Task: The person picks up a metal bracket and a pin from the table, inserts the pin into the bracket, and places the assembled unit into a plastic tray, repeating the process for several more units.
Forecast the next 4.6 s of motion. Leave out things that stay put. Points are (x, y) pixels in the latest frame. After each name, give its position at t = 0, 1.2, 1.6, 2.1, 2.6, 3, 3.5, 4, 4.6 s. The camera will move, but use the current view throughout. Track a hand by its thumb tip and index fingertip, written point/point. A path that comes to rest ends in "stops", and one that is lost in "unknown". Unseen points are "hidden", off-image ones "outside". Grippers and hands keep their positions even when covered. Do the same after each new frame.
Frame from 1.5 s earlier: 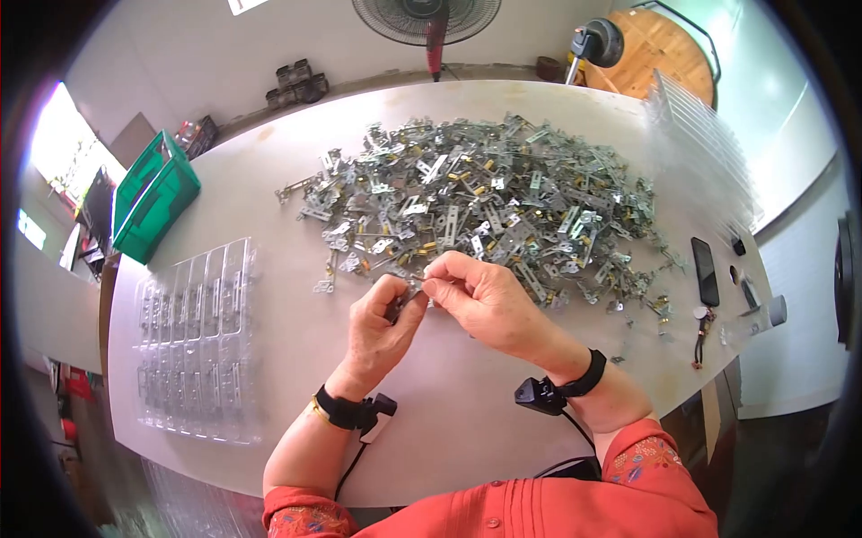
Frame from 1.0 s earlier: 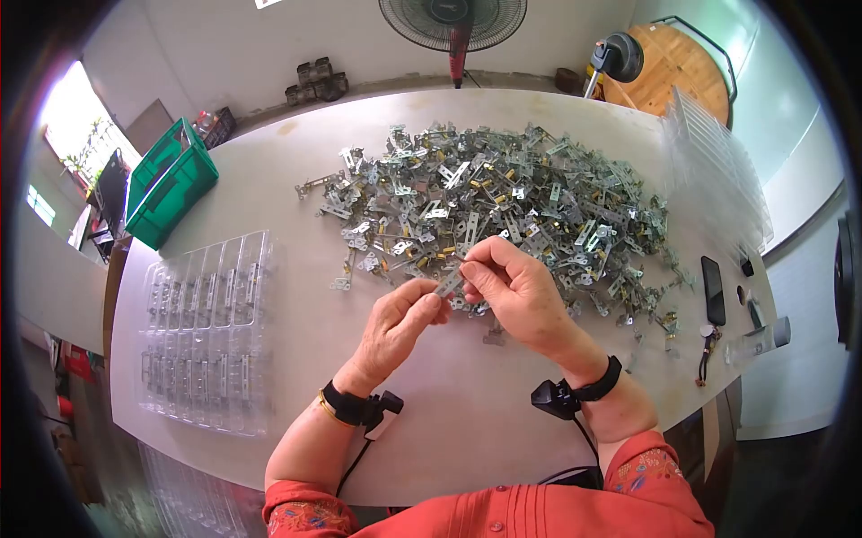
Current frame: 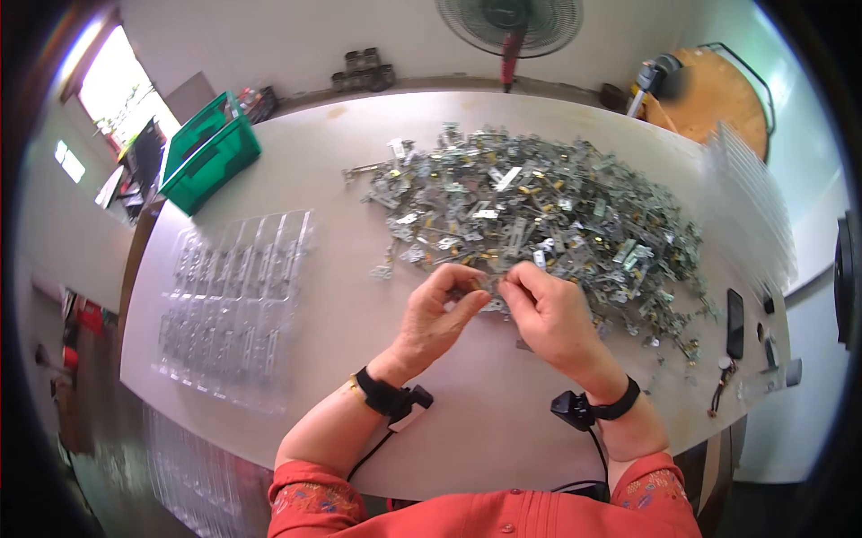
metal bracket: (488, 285) (504, 304) (508, 296) (502, 322) (430, 403) (428, 411) stops
thin metal pin: (497, 277) (497, 276) (548, 245) (529, 264) (425, 352) (420, 367) stops
clear plastic tray: (213, 477) (213, 477) (213, 477) (213, 477) (207, 474) (209, 470) (186, 463) (120, 449) (216, 301)
left hand: (484, 296)/(480, 276) (493, 308)/(504, 310) (471, 278)/(476, 284) (201, 351)/(206, 338) (174, 478)/(171, 473) (193, 490)/(194, 486) (186, 499)/(184, 497) (129, 472)/(129, 474) (199, 315)/(190, 318)
right hand: (507, 285)/(511, 285) (509, 277)/(501, 274) (557, 258)/(541, 255) (541, 274)/(522, 270) (433, 352)/(431, 358) (427, 366)/(427, 372) (430, 367)/(429, 373) stops

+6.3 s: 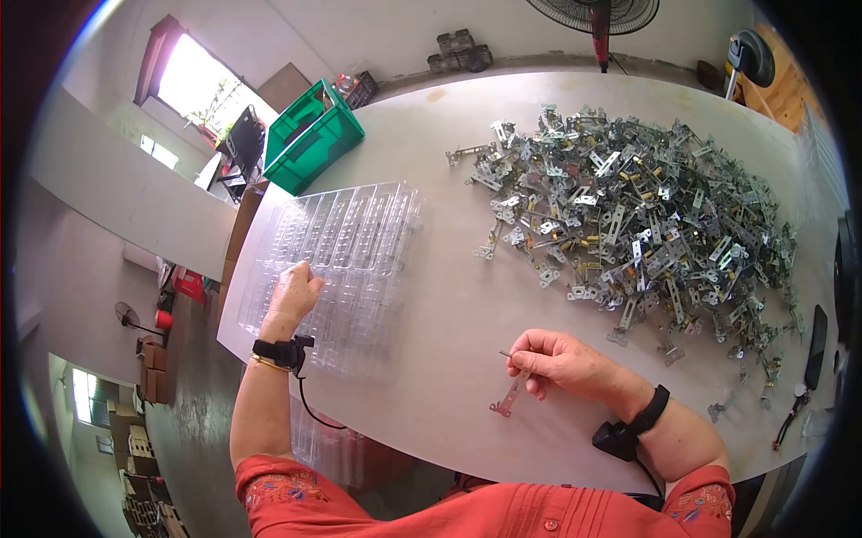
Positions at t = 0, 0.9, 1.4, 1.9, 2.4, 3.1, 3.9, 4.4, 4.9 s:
metal bracket: hidden (522, 355) (525, 341) (467, 309) (227, 296) (250, 283) (258, 291) (265, 297) (265, 297)
thin metal pin: hidden (524, 323) (530, 312) (534, 308) (525, 321) (528, 319) (523, 320) (514, 338) (536, 381)
left hand: (319, 281)/(308, 281) (490, 366)/(476, 329) (506, 361)/(499, 344) (445, 334)/(441, 319) (226, 300)/(223, 300) (242, 289)/(243, 286) (248, 281)/(248, 279) (342, 288)/(329, 286) (574, 216)/(567, 209)

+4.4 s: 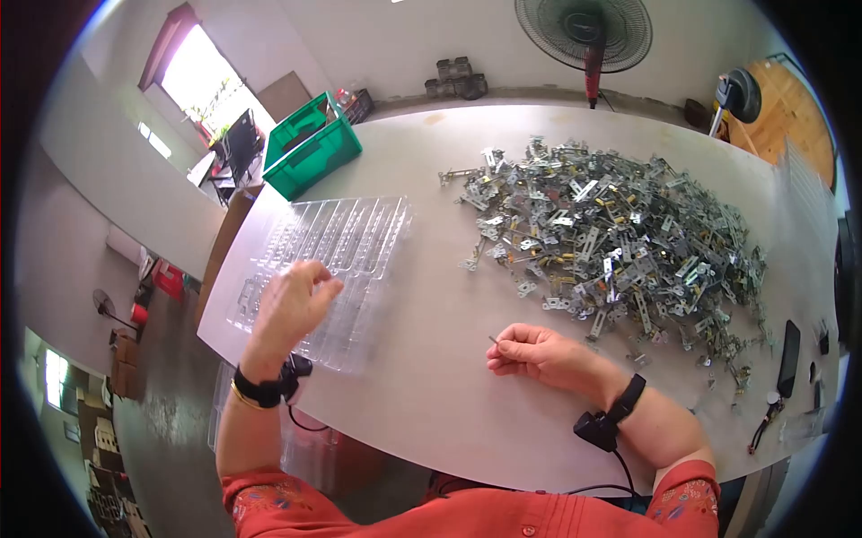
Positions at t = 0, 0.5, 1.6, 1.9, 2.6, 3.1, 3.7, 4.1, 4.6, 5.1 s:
thin metal pin: (493, 339) (513, 379) (517, 377) (518, 382) (518, 388) (493, 421) (498, 432) (531, 364) (598, 275) (599, 276)
metal bracket: hidden hidden (483, 243) (489, 263) (526, 295) (555, 290) (560, 300) (550, 307) (569, 312) (576, 313)
left hand: (338, 282)/(325, 280) (551, 227)/(546, 222) (477, 256)/(468, 253) (485, 268)/(481, 270) (516, 275)/(512, 274) (553, 268)/(558, 264) (550, 282)/(555, 274) (550, 292)/(555, 290) (559, 315)/(562, 312) (568, 328)/(567, 317)
right hand: (507, 337)/(499, 346) (524, 379)/(513, 386) (527, 378)/(520, 390) (529, 382)/(524, 395) (529, 392)/(519, 399) (505, 421)/(500, 424) (509, 435)/(504, 441) (543, 370)/(534, 375) (608, 285)/(597, 279) (603, 286)/(598, 280)

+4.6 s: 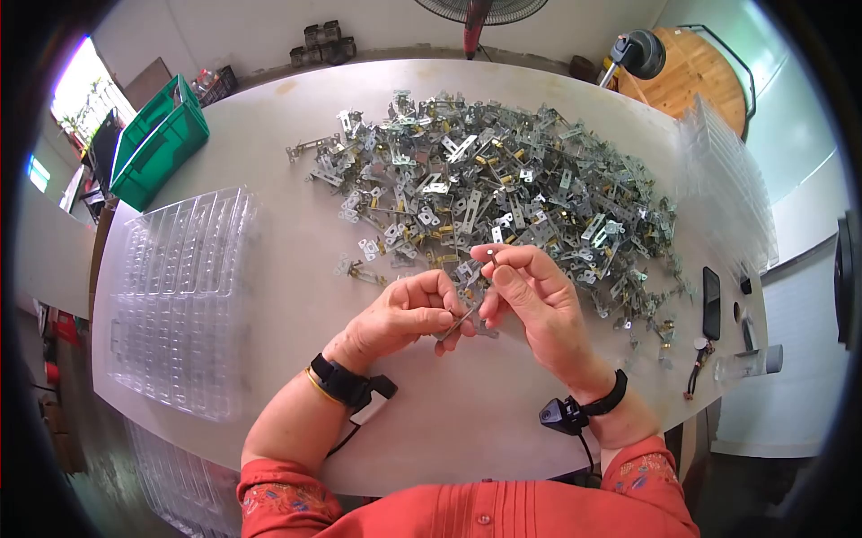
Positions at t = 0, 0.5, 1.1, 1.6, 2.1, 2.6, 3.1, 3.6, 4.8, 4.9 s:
thin metal pin: (493, 260) (494, 259) (480, 272) (474, 277) (473, 273) (471, 279) (469, 282) (470, 291) (475, 275) (475, 275)
metal bracket: (461, 309) (470, 308) (455, 311) (443, 315) (436, 295) (438, 293) (454, 287) (462, 303) (438, 289) (439, 289)
left hand: (447, 313)/(450, 307) (461, 326)/(457, 311) (452, 312)/(457, 301) (449, 287)/(461, 305) (438, 272)/(443, 278) (442, 273)/(440, 275) (456, 289)/(449, 291) (471, 309)/(461, 303) (435, 267)/(437, 277) (436, 268)/(436, 277)
right hand: (508, 271)/(492, 264) (502, 273)/(493, 266) (492, 284)/(488, 272) (489, 290)/(485, 275) (485, 288)/(481, 285) (484, 290)/(483, 290) (480, 292)/(478, 278) (485, 289)/(487, 290) stops

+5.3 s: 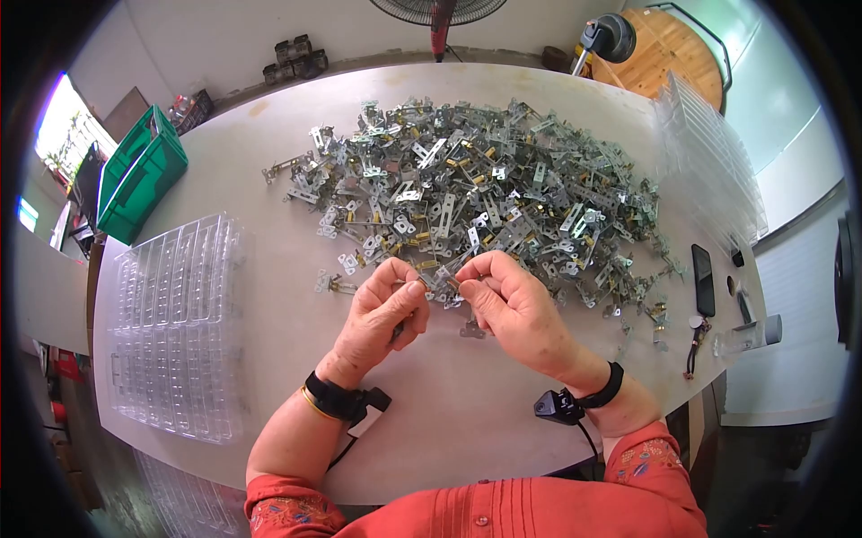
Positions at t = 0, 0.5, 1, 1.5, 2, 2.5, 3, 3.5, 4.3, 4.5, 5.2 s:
thin metal pin: (454, 280) (454, 285) (458, 281) (448, 309) (480, 275) (474, 277) (468, 289) (461, 303) (460, 311) (490, 274) (465, 297)
metal bracket: (419, 299) (450, 305) (440, 297) (423, 322) (434, 295) (434, 284) (415, 298) (434, 315) (447, 324) (438, 334) (429, 312)
left hand: (414, 280)/(413, 285) (443, 307)/(437, 309) (439, 298)/(434, 304) (430, 290)/(433, 301) (397, 279)/(419, 286) (419, 288)/(424, 265) (404, 281)/(415, 285) (435, 300)/(434, 308) (456, 330)/(444, 329) (452, 322)/(442, 329) (428, 298)/(429, 308)
right hand: (465, 285)/(464, 282) (462, 284)/(456, 299) (467, 291)/(471, 291) (460, 324)/(460, 318) (488, 288)/(473, 285) (486, 286)/(473, 285) (477, 299)/(470, 294) (472, 312)/(471, 314) (472, 315)/(472, 309) (490, 292)/(490, 295) (475, 306)/(474, 307)

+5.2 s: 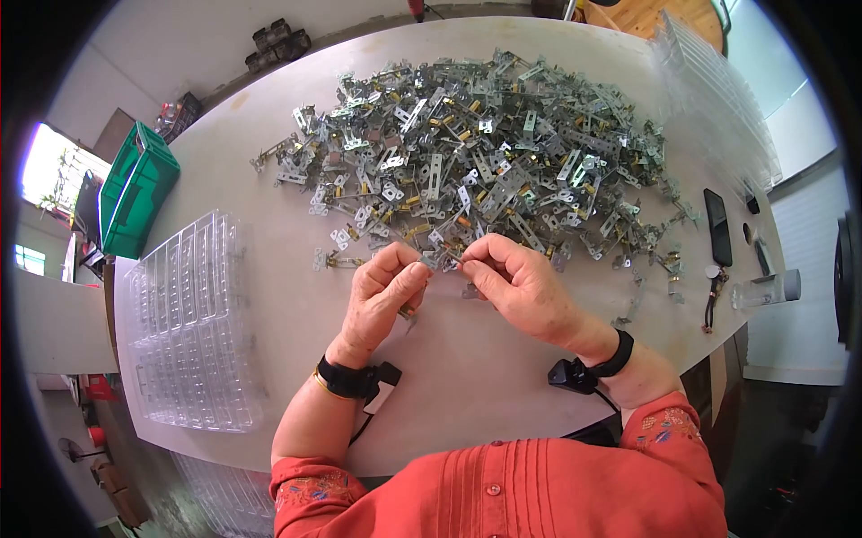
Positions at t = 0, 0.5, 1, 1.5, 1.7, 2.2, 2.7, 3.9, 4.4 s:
thin metal pin: (458, 261) (465, 266) (452, 270) (457, 263) (471, 243) (481, 235) (456, 275) (481, 240) (487, 233)
metal bracket: (422, 280) (449, 281) (463, 306) (448, 290) (461, 281) (452, 250) (446, 260) (452, 264) (466, 276)
left hand: (418, 265)/(423, 275) (445, 287)/(431, 293) (469, 319)/(448, 311) (462, 300)/(446, 288) (443, 282)/(449, 272) (437, 280)/(452, 264) (445, 285)/(440, 258) (446, 289)/(442, 259) (467, 300)/(463, 270)
right hand: (469, 269)/(468, 269) (473, 270)/(464, 267) (466, 272)/(463, 271) (469, 268)/(469, 271) (483, 250)/(480, 251) (491, 251)/(490, 247) (469, 284)/(470, 279) (492, 254)/(489, 247) (496, 242)/(489, 237)

